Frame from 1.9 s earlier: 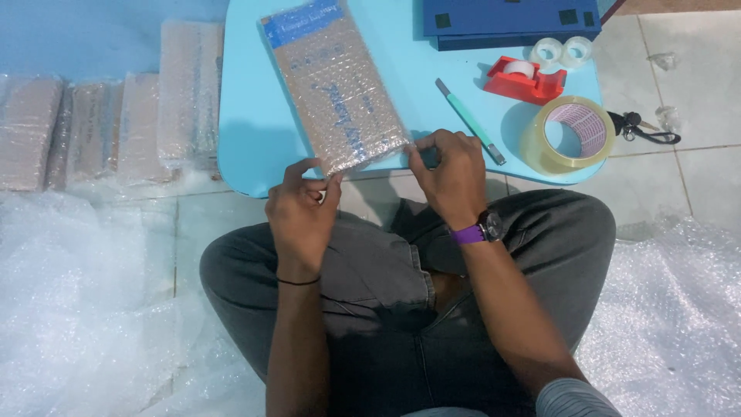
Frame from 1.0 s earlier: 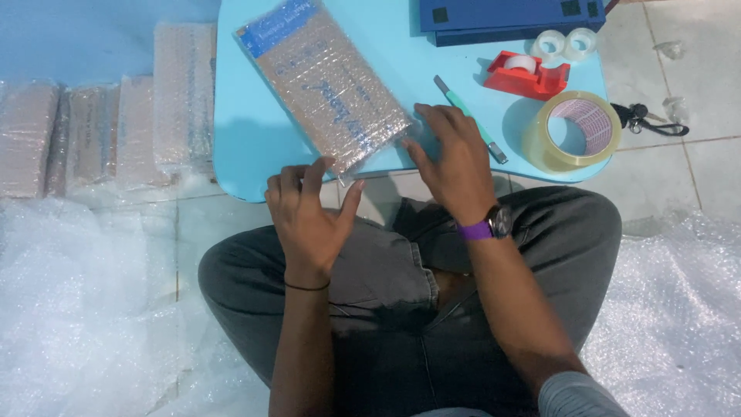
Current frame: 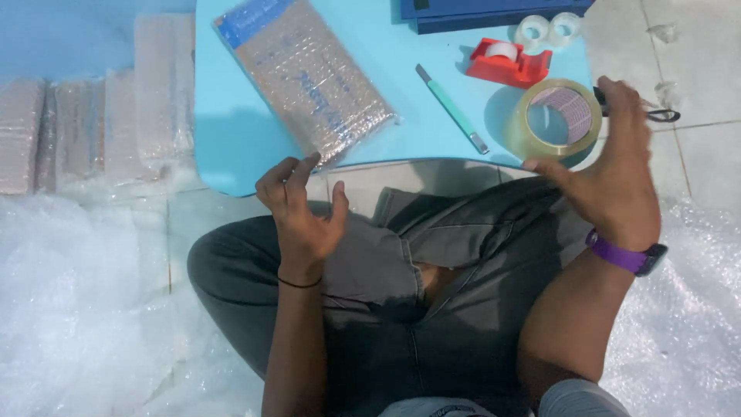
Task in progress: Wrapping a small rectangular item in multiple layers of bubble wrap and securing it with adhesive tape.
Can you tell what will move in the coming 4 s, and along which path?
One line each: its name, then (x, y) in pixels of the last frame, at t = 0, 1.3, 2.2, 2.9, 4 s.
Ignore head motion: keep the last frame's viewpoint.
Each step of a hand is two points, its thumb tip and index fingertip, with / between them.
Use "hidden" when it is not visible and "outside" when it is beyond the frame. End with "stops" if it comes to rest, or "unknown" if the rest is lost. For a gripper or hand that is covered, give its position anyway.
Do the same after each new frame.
left hand: (339, 184)/(314, 155) (503, 75)/(528, 36) (507, 72)/(540, 34) (529, 93)/(534, 36) (337, 158)/(361, 124)
right hand: (529, 168)/(599, 84) (541, 51)/(548, 56) (562, 63)/(565, 65) (597, 67)/(591, 63) (472, 164)/(464, 159)

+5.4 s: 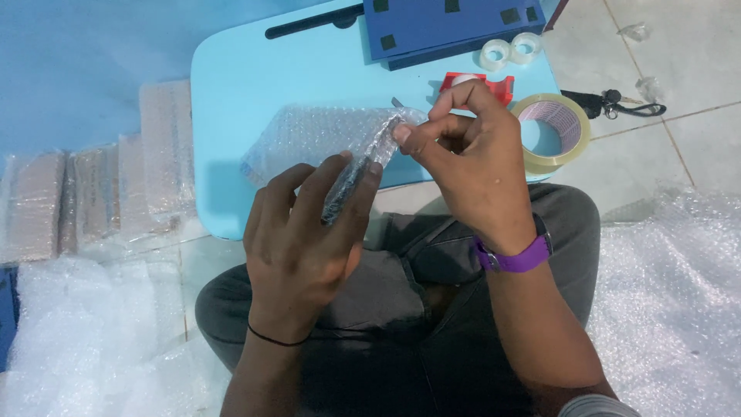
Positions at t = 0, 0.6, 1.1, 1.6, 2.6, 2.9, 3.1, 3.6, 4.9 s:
bubble-wrapped brown and blue cardboard package: (330, 151) (338, 152) (328, 167) (296, 137) (273, 118) stops
red tape dispenser: (477, 89) (477, 89) (477, 89) (477, 89) (470, 99) (468, 97) (467, 98) (464, 100) (422, 112)
left hand: (352, 194)/(372, 165) (355, 207)/(349, 175) (337, 220)/(280, 164) (317, 198)/(323, 175) (464, 115)/(475, 72) (459, 112)/(474, 72) (459, 114)/(472, 80) (455, 111)/(468, 79) (335, 228)/(349, 220)
right hand: (401, 134)/(431, 121) (433, 162)/(458, 88) (378, 162)/(360, 121) (492, 129)/(525, 49) (513, 76)/(522, 72) (519, 77)/(528, 81) (517, 83)/(518, 94) (509, 89)/(516, 97) (362, 230)/(365, 199)

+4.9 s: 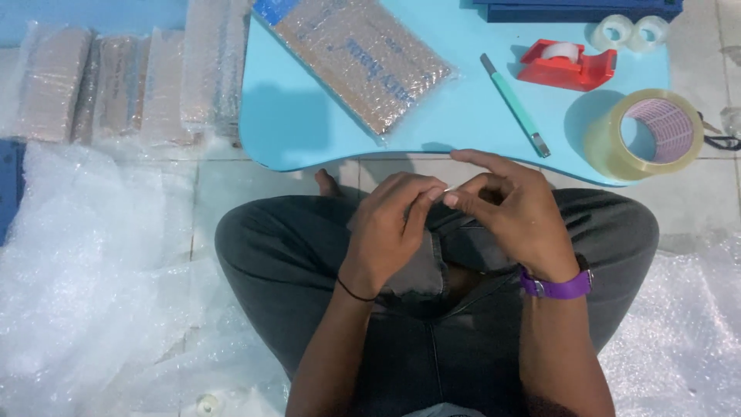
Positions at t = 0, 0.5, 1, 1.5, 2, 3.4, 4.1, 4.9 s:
bubble-wrapped brown and blue cardboard package: (351, 49) (351, 49) (366, 67) (393, 8) (313, 8) (330, 22) (358, 6) (403, 35)
left hand: (433, 187)/(449, 182) (376, 156)/(395, 103) (390, 149)/(402, 119) (435, 102)/(366, 22) (327, 56)/(293, 8) (376, 142)/(361, 117) (404, 154)/(378, 123) (476, 181)/(323, 80)
right hand: (447, 197)/(453, 165) (476, 172)/(465, 183) (492, 158)/(552, 107) (468, 44)/outside (318, 46)/outside (412, 135)/outside (496, 92)/(475, 29) (461, 107)/(470, 133)

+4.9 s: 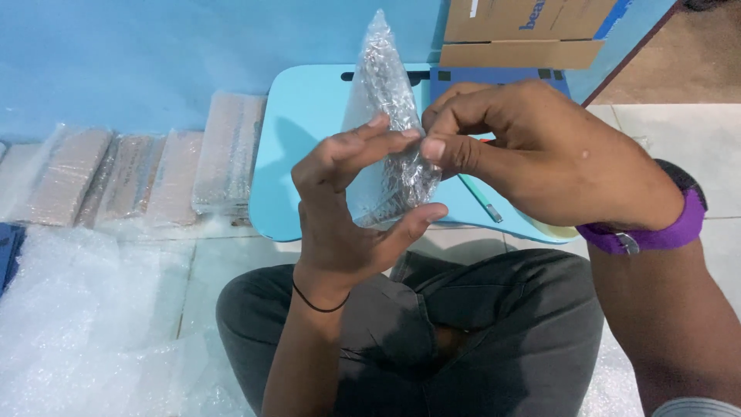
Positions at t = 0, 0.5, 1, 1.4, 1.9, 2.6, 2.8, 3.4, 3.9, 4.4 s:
bubble-wrapped brown and blue cardboard package: (387, 127) (401, 116) (398, 115) (413, 117) (427, 125) (426, 126) (427, 123) (404, 126) (388, 125) (410, 138)
left hand: (443, 208)/(352, 141) (445, 165)/(400, 132) (471, 169)/(410, 134) (452, 178)/(429, 169) (456, 190)/(430, 179) (452, 189)/(416, 176) (451, 188)/(411, 178) (420, 192)/(374, 173) (413, 182)/(347, 156) (388, 187)/(351, 161)
right hand: (428, 157)/(435, 174) (453, 153)/(435, 161) (446, 156)/(467, 168) (443, 158)/(467, 161) (467, 157)/(488, 174) (452, 172)/(468, 187) (447, 176)/(458, 178) (423, 188)/(420, 190) (401, 184)/(407, 172) (412, 183)/(373, 160)

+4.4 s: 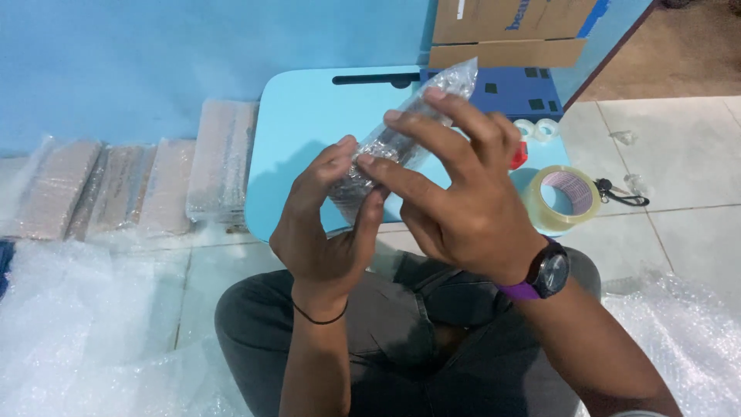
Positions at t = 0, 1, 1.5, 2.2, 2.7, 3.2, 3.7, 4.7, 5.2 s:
bubble-wrapped brown and blue cardboard package: (399, 139) (393, 159) (380, 171) (379, 174) (385, 177) (379, 171) (362, 161) (370, 149) (379, 144)
left hand: (379, 187)/(342, 162) (410, 207)/(406, 198) (413, 226)/(408, 218) (419, 232)/(408, 222) (425, 260)/(415, 220) (421, 201)/(413, 152) (408, 197)/(406, 157) (378, 204)/(386, 140) (392, 215)/(381, 139)
right hand: (403, 183)/(363, 161) (446, 125)/(450, 95) (426, 169)/(435, 143) (440, 180)/(440, 124) (439, 151)/(432, 139) (425, 192)/(441, 159) (417, 210)/(415, 180) (391, 221)/(392, 190) (412, 207)/(415, 179)

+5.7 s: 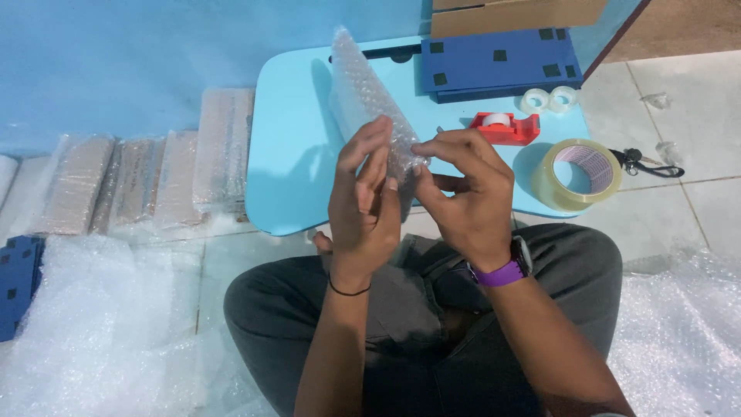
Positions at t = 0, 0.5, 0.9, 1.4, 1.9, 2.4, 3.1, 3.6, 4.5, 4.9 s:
bubble-wrapped brown and blue cardboard package: (373, 116) (387, 124) (393, 116) (364, 80) (391, 105) (421, 107) (423, 107) (362, 138) (375, 133) (375, 133)
red tape dispenser: (504, 129) (504, 129) (504, 129) (504, 129) (504, 129) (504, 129) (497, 138) (493, 144) (507, 145) (504, 143)
left hand: (396, 172)/(382, 131) (405, 187)/(411, 144) (410, 155)/(395, 103) (353, 79)/outside (411, 143)/(336, 2) (399, 48)/outside (432, 48)/(447, 0) (447, 151)/(459, 118) (507, 150)/(524, 125) (511, 150)/(514, 133)
right hand: (420, 165)/(416, 142) (459, 143)/(450, 133) (421, 78)/(434, 51) outside (423, 74)/(392, 9) (509, 73)/outside (530, 148)/(524, 128) (528, 152)/(520, 130) (549, 133)/(548, 133) (548, 138)/(545, 140)

